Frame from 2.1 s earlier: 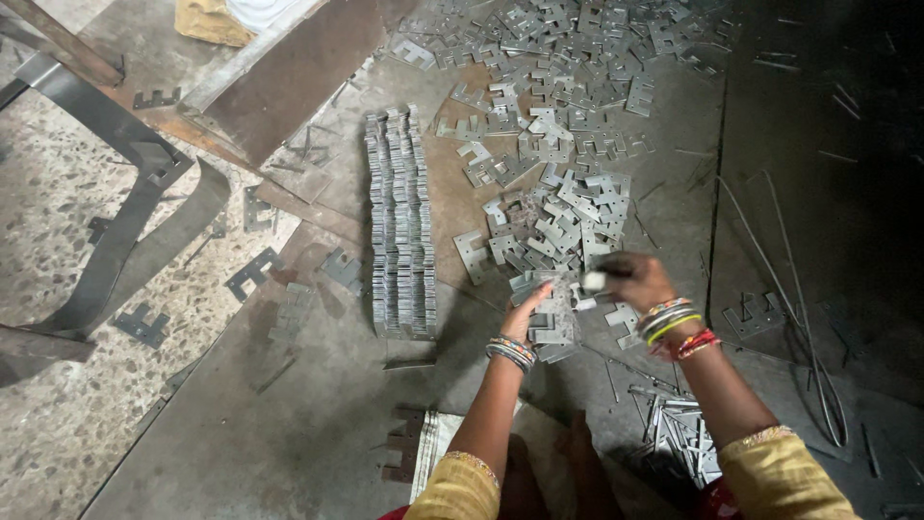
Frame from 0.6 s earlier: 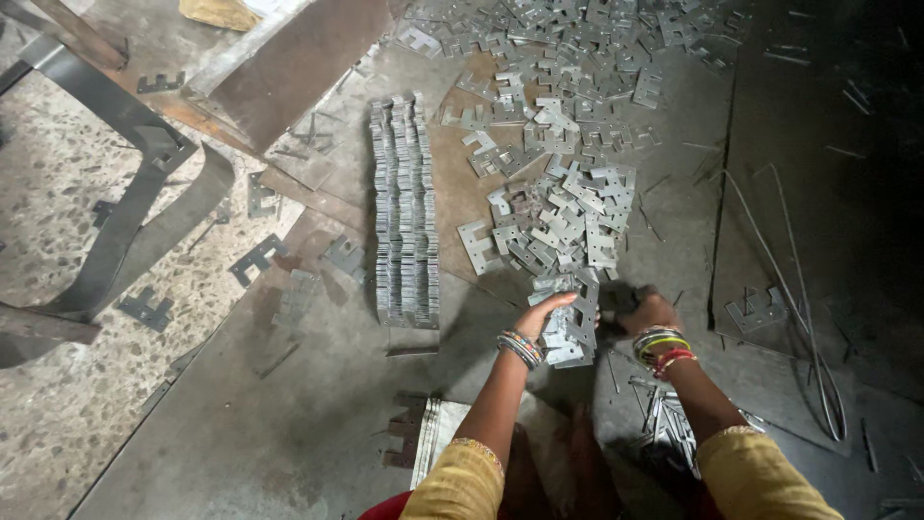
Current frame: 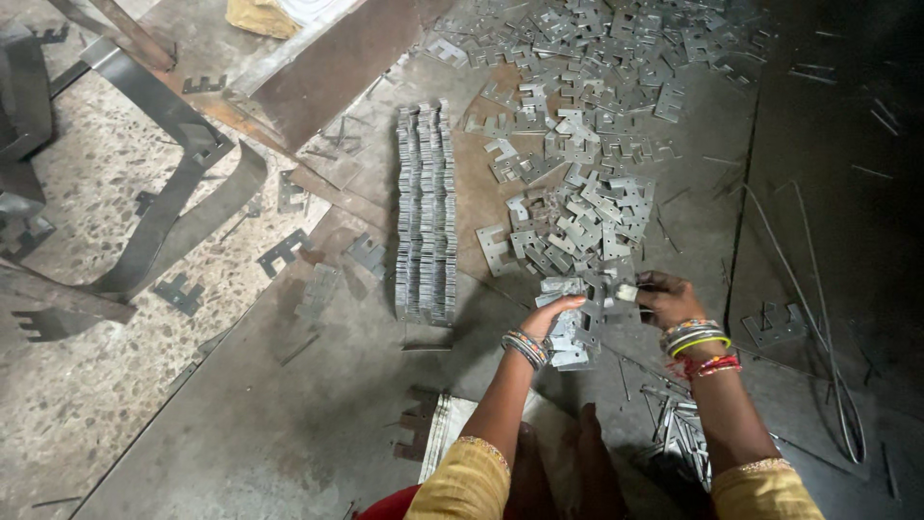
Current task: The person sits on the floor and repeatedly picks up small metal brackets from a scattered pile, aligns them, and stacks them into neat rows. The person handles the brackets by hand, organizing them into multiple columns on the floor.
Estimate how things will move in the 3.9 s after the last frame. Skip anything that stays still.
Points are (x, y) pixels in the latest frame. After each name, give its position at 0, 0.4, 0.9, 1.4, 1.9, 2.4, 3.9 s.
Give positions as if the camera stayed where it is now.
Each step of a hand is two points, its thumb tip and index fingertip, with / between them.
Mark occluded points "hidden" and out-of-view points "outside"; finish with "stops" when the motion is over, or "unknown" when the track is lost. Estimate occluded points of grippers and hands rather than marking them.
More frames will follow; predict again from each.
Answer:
stack of E-shaped metal brackets: (570, 324) (576, 318) (563, 322) (572, 332) (539, 344) (537, 334) (538, 342)
left hand: (576, 298)/(586, 299) (567, 288)/(581, 291) (556, 288)/(562, 287) (555, 353)/(559, 319) (559, 360)/(538, 309) (498, 299)/(512, 294) (504, 290)/(529, 292)
right hand: (635, 294)/(635, 284) (629, 286)/(631, 279) (602, 293)/(601, 277) (572, 358)/(588, 308) (561, 361)/(561, 313) (546, 364)/(569, 307) (539, 374)/(576, 306)

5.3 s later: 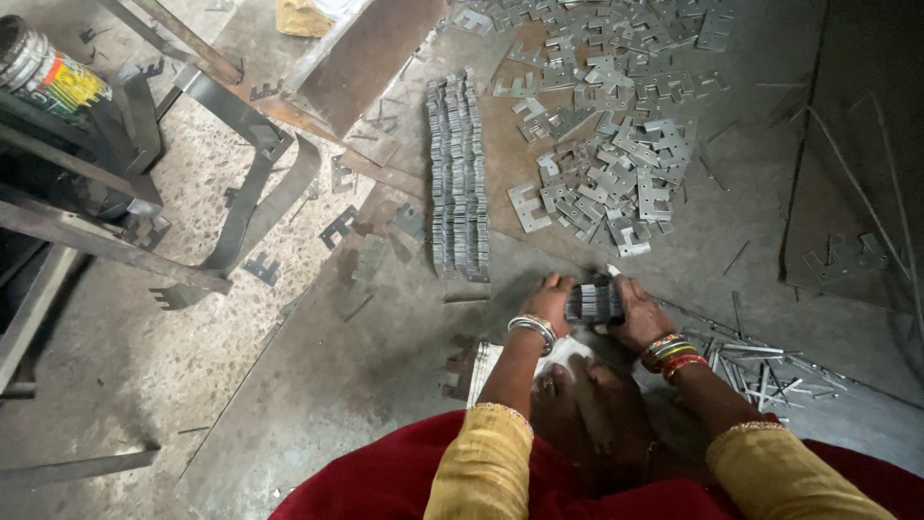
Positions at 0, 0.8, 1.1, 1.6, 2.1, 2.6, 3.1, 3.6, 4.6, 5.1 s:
stack of E-shaped metal brackets: (593, 302) (574, 297) (576, 297) (573, 295) (584, 307) (555, 295) (480, 290) (485, 290) (485, 296) (480, 298)
left hand: (570, 329)/(571, 280) (473, 297)/(438, 232) (496, 292)/(437, 238) (496, 290)/(439, 238) (498, 290)/(443, 237) (491, 280)/(434, 240) (440, 260)/(460, 275) (439, 261)/(448, 262) (457, 273)/(447, 266) (444, 268)/(441, 259)
right hand: (607, 324)/(618, 276) (593, 325)/(602, 269) (593, 326)/(591, 268) (592, 328)/(589, 271) (599, 330)/(600, 289) (559, 314)/(565, 287) (502, 305)/(487, 267) (509, 321)/(512, 271) (502, 326)/(503, 273) (512, 323)/(497, 284)

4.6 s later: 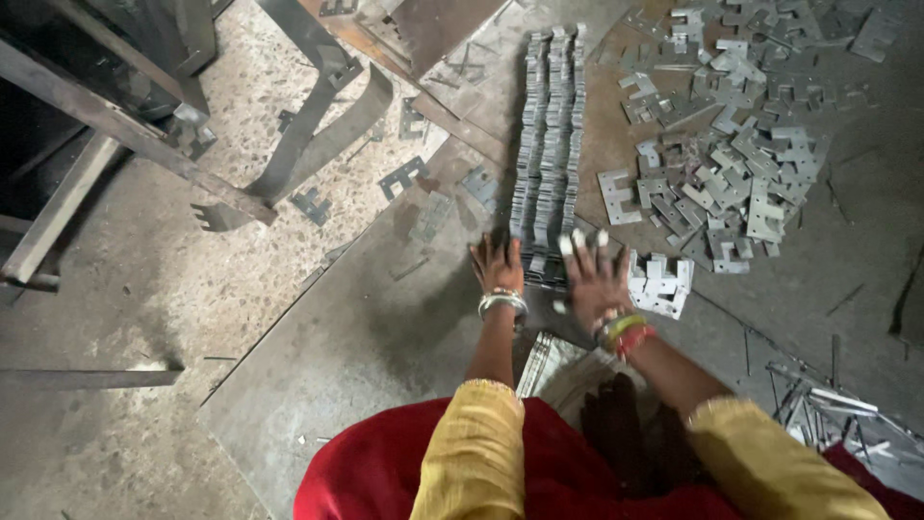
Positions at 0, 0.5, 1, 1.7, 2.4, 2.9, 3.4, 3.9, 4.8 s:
right hand: (559, 304)/(570, 250) (570, 303)/(562, 260) (568, 295)/(562, 252) (563, 293)/(579, 239) (571, 255)/(571, 233) (618, 261)/(630, 255) (593, 286)/(602, 272) (648, 292)/(674, 273) (573, 310)/(569, 279)

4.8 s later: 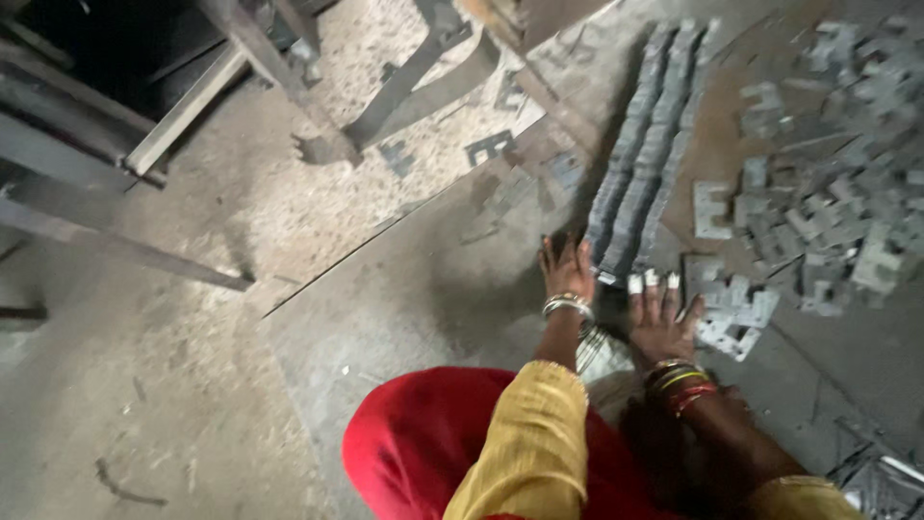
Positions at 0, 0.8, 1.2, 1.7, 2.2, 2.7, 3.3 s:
small bunch of E-shaped metal brackets: (735, 315) (735, 315) (745, 294) (731, 306) (722, 309) (724, 303) (698, 310)
left hand: (587, 243)/(574, 230) (578, 218)/(571, 226) (582, 277)/(567, 247) (580, 265)/(568, 250) (579, 259)/(567, 247) stops
right hand: (639, 317)/(640, 285) (633, 305)/(638, 274) (698, 297)/(742, 271) (733, 321)/(732, 295) (722, 340)/(738, 309) (744, 317)/(741, 274) (698, 323)/(694, 302)

